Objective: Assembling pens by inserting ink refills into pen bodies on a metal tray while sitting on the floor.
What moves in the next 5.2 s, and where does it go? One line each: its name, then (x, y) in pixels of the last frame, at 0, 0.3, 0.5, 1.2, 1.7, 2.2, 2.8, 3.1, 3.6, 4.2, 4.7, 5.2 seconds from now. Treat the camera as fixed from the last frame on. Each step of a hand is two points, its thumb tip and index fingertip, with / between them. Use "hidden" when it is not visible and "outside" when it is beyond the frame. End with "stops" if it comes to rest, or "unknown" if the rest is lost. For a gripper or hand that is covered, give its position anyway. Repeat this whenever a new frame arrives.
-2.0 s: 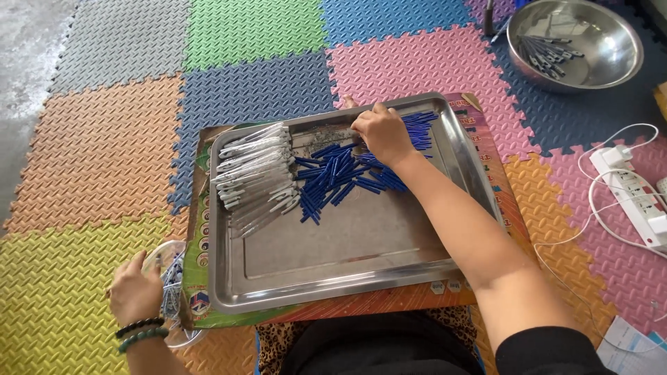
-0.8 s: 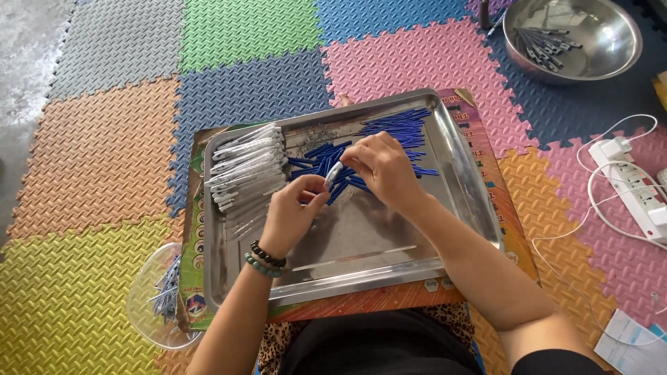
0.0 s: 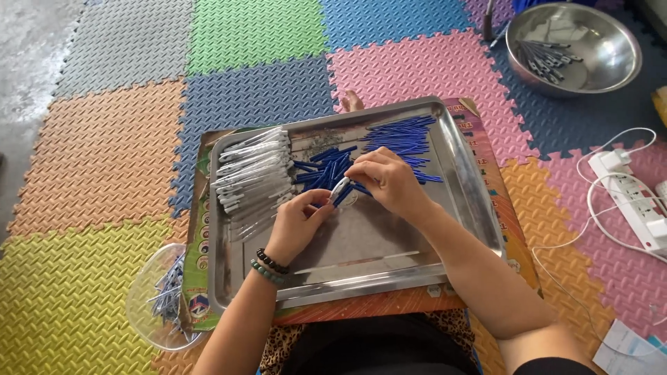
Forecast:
short blue pen tube: hidden hidden hidden hidden hidden hidden hidden hidden (365, 160) (354, 178) (358, 172) (357, 172)
right hand: (351, 177)/(346, 176) (354, 180)/(348, 173) (353, 180)/(347, 167) (393, 159)/(386, 154) (402, 154)/(403, 149) (372, 154)/(367, 155) (356, 179)/(340, 178) (385, 182)/(389, 174) (369, 168)/(364, 161) (360, 179)/(353, 178) (357, 167)/(354, 156) (362, 162)/(362, 159)

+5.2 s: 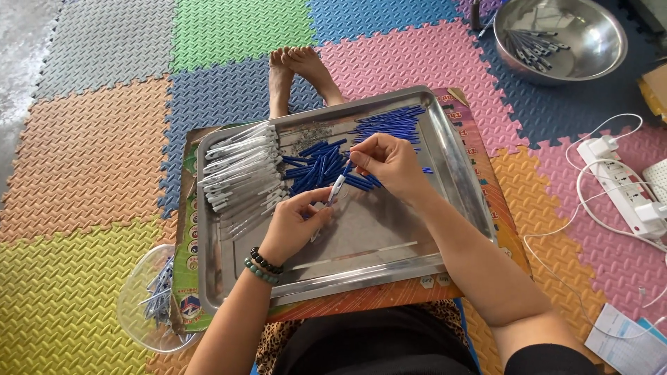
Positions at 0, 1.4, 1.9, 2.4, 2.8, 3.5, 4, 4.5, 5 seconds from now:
white and clear pen body: (330, 202) (326, 198) (125, 246) hidden hidden hidden hidden hidden hidden
white and clear pen body: hidden hidden hidden hidden (259, 216) (305, 198) (329, 201) (323, 201) (301, 193)
short blue pen tube: (348, 166) (337, 174) hidden hidden hidden hidden hidden hidden hidden
left hand: (329, 215)/(331, 189) (326, 211)/(326, 189) (128, 264)/(122, 251) (189, 222)/(188, 211) (254, 220)/(251, 209) (301, 207)/(306, 186) (324, 212)/(329, 190) (321, 207)/(325, 188) (298, 193)/(301, 176)
right hand: (352, 155)/(352, 152) (342, 168)/(338, 165) (361, 139)/(359, 136) (340, 121)/(341, 124) (344, 127)/(348, 128) (339, 157)/(336, 142) (335, 169)/(335, 157) (335, 174)/(327, 161) (384, 152)/(383, 152)

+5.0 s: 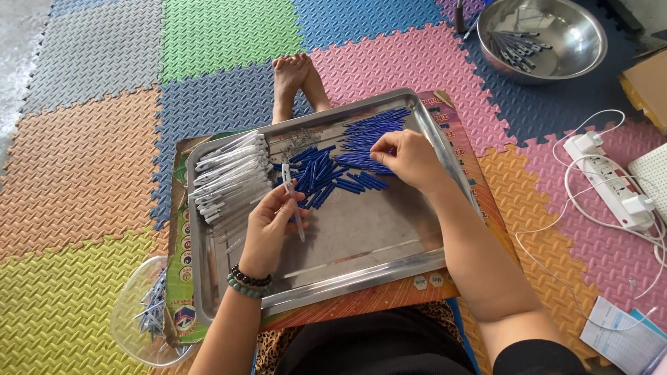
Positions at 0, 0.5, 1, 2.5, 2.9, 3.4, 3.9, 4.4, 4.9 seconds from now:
white and clear pen body: (293, 200) (302, 205) (307, 208) (310, 206) (316, 209) stops
left hand: (290, 199)/(292, 182) (299, 204)/(300, 187) (306, 209)/(308, 191) (308, 211)/(309, 187) (314, 216)/(317, 194) (316, 221)/(322, 199) stops
right hand: (375, 155)/(374, 156) (385, 163)/(385, 161) (368, 148)/(367, 150) (390, 176)/(391, 174) (346, 171)/(344, 168) (341, 180)/(340, 183) (346, 168)/(341, 161) (337, 178)/(332, 175) (335, 184)/(331, 185)

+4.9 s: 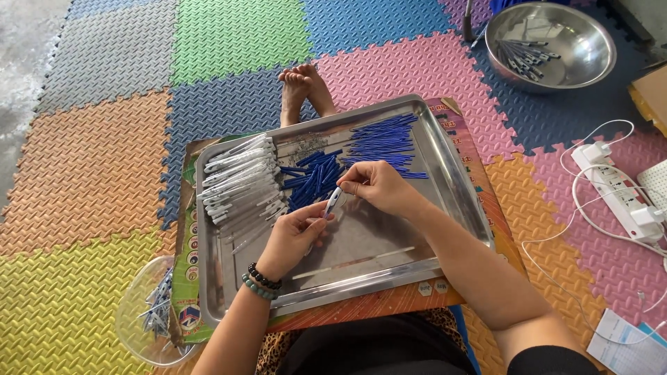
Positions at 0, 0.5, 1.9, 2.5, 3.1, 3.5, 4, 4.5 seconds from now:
white and clear pen body: (327, 209) (307, 206) hidden hidden hidden hidden hidden hidden
white and clear pen body: hidden hidden (269, 221) (327, 198) (329, 200) (321, 198) stops
left hand: (322, 224)/(327, 202) (300, 220)/(304, 195) (261, 234)/(261, 229) (324, 207)/(328, 189) (325, 211)/(331, 195) (318, 206)/(322, 190) stops
right hand: (341, 186)/(338, 187) (355, 168)/(348, 161) (353, 148)/(349, 145) (344, 158)/(341, 158) (343, 170)/(335, 169) (386, 161)/(385, 159) (371, 146)/(367, 149) (370, 143)/(369, 143)

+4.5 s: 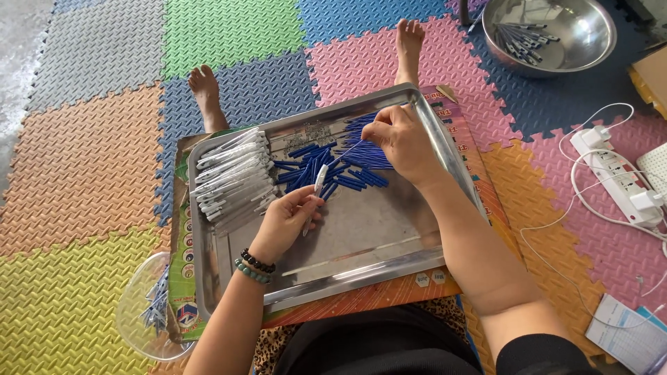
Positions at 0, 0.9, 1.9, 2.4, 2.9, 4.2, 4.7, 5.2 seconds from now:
white and clear pen body: (316, 194) (318, 193) (313, 193) (324, 200) (323, 196) (319, 193) (320, 190) (150, 204)
short blue pen tube: hidden hidden hidden (339, 150) (338, 147) (333, 164) hidden hidden
left hand: (313, 202)/(315, 186) (314, 204)/(319, 186) (312, 201)/(313, 184) (322, 210)/(326, 191) (319, 208)/(325, 190) (314, 202)/(319, 187) (315, 201)/(319, 186) (158, 228)/(149, 210)
right hand: (364, 135)/(363, 135) (367, 121)/(369, 117) (357, 161)/(355, 158) (343, 156)/(339, 136) (338, 155)/(338, 128) (334, 163)/(332, 159) (333, 160)/(333, 158) (363, 133)/(360, 131)

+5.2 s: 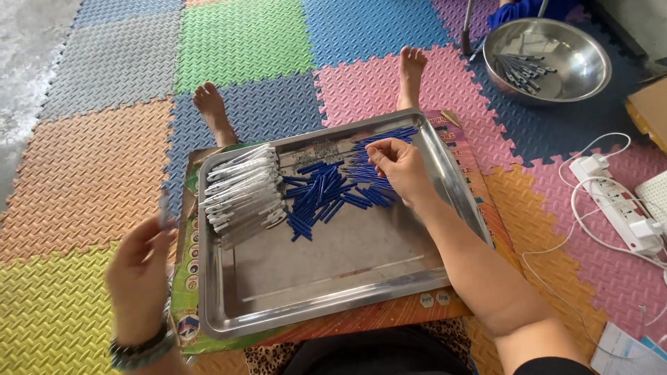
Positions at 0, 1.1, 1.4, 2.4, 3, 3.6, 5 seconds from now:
white and clear pen body: hidden (262, 228) (264, 231) (299, 204) (329, 210) (328, 212) (319, 215)
left hand: (170, 240)/(162, 222) (255, 242)/(257, 226) (257, 236)/(256, 231) (297, 198)/(299, 179) (325, 205)/(329, 187) (324, 206)/(328, 188) (315, 206)/(316, 185)
right hand: (370, 153)/(367, 151) (333, 156)/(332, 152) (344, 161)/(341, 154) (337, 162)/(332, 154) (332, 169)/(334, 161) (332, 173)/(335, 165) (378, 172)/(377, 167)

